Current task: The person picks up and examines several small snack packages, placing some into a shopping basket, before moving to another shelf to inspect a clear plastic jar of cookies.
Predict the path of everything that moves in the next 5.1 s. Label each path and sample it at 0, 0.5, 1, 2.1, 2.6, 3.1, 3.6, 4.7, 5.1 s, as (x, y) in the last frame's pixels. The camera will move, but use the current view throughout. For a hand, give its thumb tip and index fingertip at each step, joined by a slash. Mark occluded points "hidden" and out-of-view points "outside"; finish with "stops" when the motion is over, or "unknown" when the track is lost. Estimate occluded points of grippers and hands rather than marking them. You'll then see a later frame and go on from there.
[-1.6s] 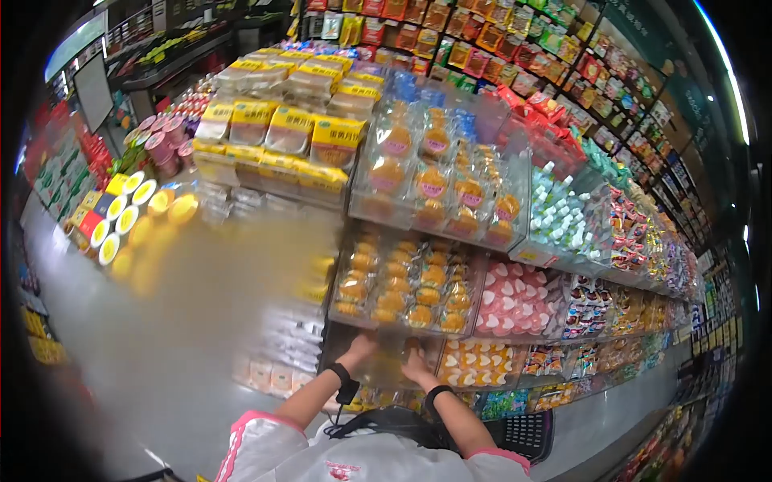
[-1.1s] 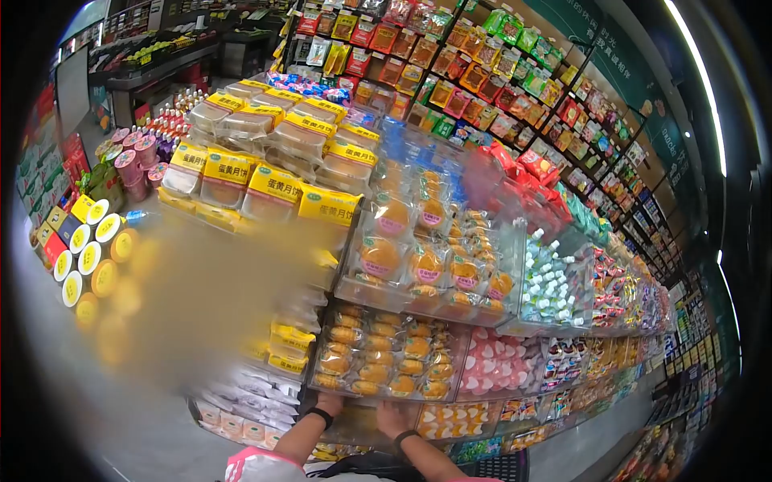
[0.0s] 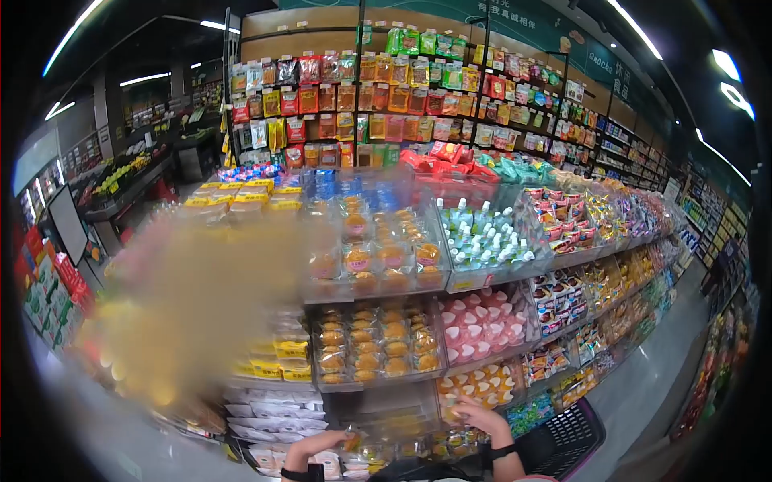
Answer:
small yellow wrapped pastry: (451, 413) (481, 410) (577, 445) (579, 481) (499, 463) hidden hidden hidden hidden
small round pastry in clear wrapper: (352, 441) (302, 460) outside outside outside outside (458, 469) hidden hidden
left hand: (346, 434)/(353, 439) (313, 466)/(304, 463) outside outside outside outside (454, 469)/(453, 471) outside (381, 473)/(375, 476)
right hand: (456, 407)/(451, 401) (494, 405)/(480, 403) (581, 446)/(579, 441) (587, 480)/(584, 479) (507, 463)/(507, 452) outside outside outside (494, 467)/(496, 463)

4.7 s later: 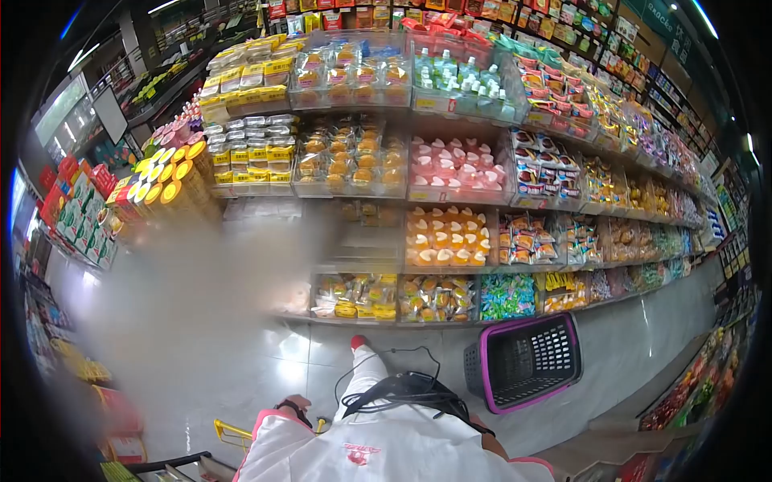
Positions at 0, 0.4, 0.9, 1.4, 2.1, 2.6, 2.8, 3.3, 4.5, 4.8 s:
small yellow wrapped pastry: hidden hidden hidden hidden hidden hidden (374, 223) (443, 221) (508, 304) (474, 318)
small round pastry in clear wrapper: hidden hidden hidden hidden hidden hidden hidden (370, 244) (355, 305) (363, 325)
left hand: (309, 404)/(305, 406) (335, 300)/(331, 304) (359, 241)/(359, 237) (363, 224)/(369, 229) (364, 236)/(368, 238) (370, 227)/(375, 231) (372, 229)/(377, 233) (370, 244)/(370, 246) (361, 305)/(351, 305) (367, 326)/(358, 327)
right hand: (461, 418)/(461, 419) (452, 339)/(455, 335) (373, 235)/(378, 229) (377, 220)/(380, 214) (375, 213)/(379, 208) (375, 232)/(377, 230) (374, 223)/(377, 225) (444, 225)/(448, 217) (517, 299)/(513, 301) (483, 313)/(479, 314)

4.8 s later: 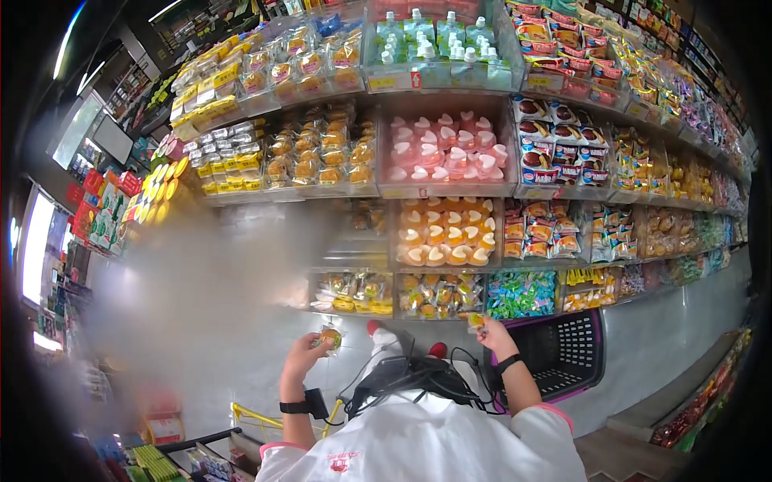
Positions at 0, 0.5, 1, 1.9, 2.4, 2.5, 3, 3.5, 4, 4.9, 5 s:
small round pastry in clear wrapper: (329, 340) (356, 343) (414, 339) (430, 322) hidden hidden hidden hidden hidden hidden hidden
left hand: (331, 342)/(327, 340) (359, 350)/(352, 341) (409, 353)/(407, 340) (345, 351)/(343, 347) (342, 365)/(339, 366) (341, 362)/(338, 362) (345, 332)/(341, 332) (378, 248)/(377, 239) (382, 234)/(380, 233) (353, 234)/(361, 231) (357, 226)/(363, 221)
right hand: (485, 316)/(480, 316) (462, 312)/(461, 312) (417, 346)/(415, 333) (434, 316)/(434, 322) (438, 290)/(436, 295) (439, 289)/(439, 293) (498, 359)/(502, 358) (467, 361)/(469, 362) (448, 298)/(454, 296) (388, 241)/(394, 237) (401, 233)/(406, 230)

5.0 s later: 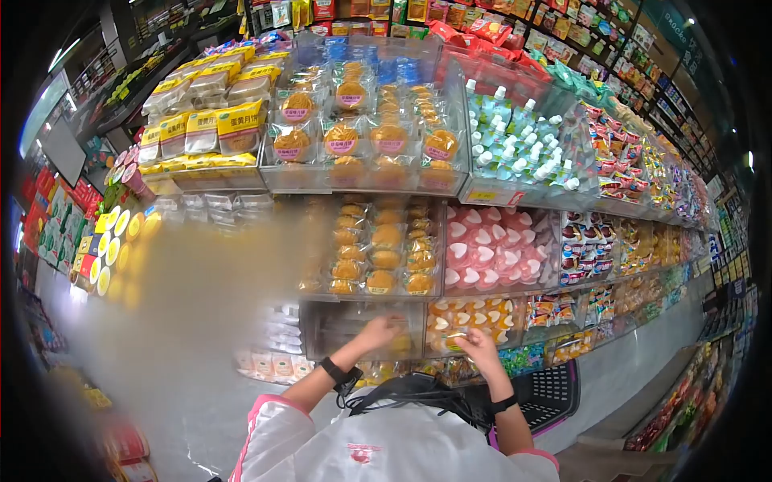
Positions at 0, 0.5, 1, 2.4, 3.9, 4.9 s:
small yellow wrapped pastry: (457, 342) (507, 365) (465, 347) (479, 366) (443, 398) (495, 426)
small round pastry in clear wrapper: hidden hidden hidden hidden (431, 396) (490, 421)
left hand: (400, 328)/(401, 318) (380, 298)/(395, 304) (392, 315)/(389, 316) (382, 316)/(381, 303) (442, 410)/(436, 386) (493, 434)/(479, 419)
right hand: (458, 341)/(459, 336) (512, 363)/(512, 361) (467, 347)/(468, 344) (483, 365)/(481, 361) (448, 402)/(441, 371) (500, 428)/(482, 414)

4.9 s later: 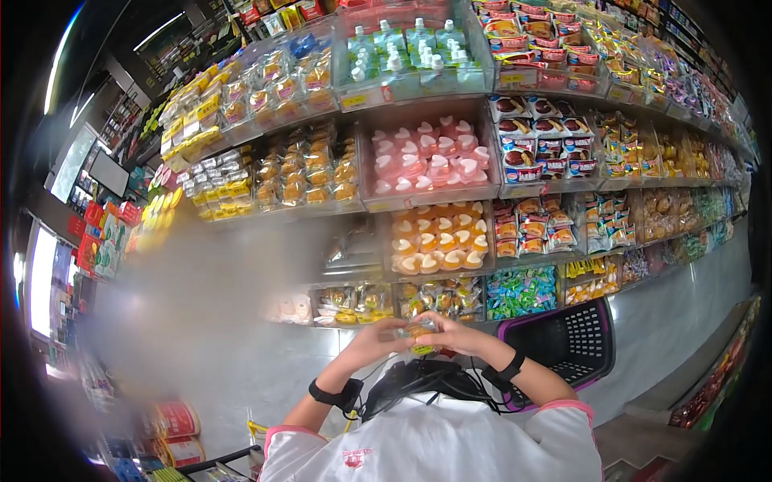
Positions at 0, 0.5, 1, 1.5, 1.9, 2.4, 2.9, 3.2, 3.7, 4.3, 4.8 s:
small yellow wrapped pastry: (421, 339) (435, 317) (411, 289) hidden hidden hidden hidden hidden hidden hidden hidden
small round pastry in clear wrapper: (414, 331) (432, 315) (409, 288) hidden hidden hidden hidden hidden hidden hidden hidden
golden mooncake in clear wrapper: hidden hidden hidden hidden hidden (334, 242) (329, 246) (285, 257) (278, 297) (297, 305) (295, 307)
left hand: (408, 344)/(404, 328) (355, 350)/(353, 342) (350, 374)/(348, 370) (364, 348)/(361, 341) (334, 272)/(331, 267) (340, 251)/(337, 242) (332, 249)/(333, 242) (274, 254)/(296, 248) (277, 294)/(287, 291) (296, 301)/(302, 301) (295, 301)/(300, 301)
right hand: (420, 339)/(413, 326) (433, 319)/(440, 308) (403, 289)/(417, 274) (445, 301)/(451, 280) (502, 381)/(508, 379) (473, 353)/(480, 345) (402, 290)/(409, 284) (326, 263)/(331, 259) (319, 258)/(311, 253) (311, 246)/(315, 249) (316, 240)/(317, 239)

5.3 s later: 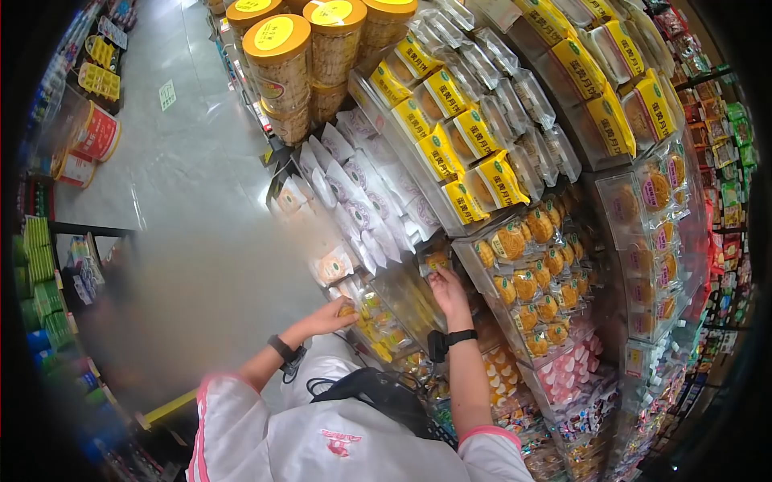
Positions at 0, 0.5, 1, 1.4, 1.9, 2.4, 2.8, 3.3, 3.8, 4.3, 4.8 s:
golden mooncake in clear wrapper: (346, 311) (339, 311) (330, 310) (329, 312) (327, 316) (331, 321) (395, 366) (433, 442) (455, 456) (428, 401) (431, 367)
clear pastry packet with green label: (434, 261) (436, 256) hidden hidden hidden (442, 264) (459, 388) (461, 463) outside outside outside
left hand: (359, 317)/(354, 304) (350, 317)/(345, 305) (340, 316)/(336, 303) (339, 317)/(334, 304) (335, 321)/(327, 309) (341, 326)/(330, 314) (405, 372)/(403, 363) (448, 449)/(441, 435) (469, 455)/(465, 447) (435, 399)/(432, 396) (433, 366)/(434, 361)
right hand: (439, 270)/(442, 266) (428, 260)/(445, 252) (427, 258)/(453, 241) (427, 260)/(441, 242) (418, 258)/(446, 237) (432, 275)/(448, 260) (452, 408)/(463, 367) (452, 476)/(457, 450) outside/(503, 473) outside outside

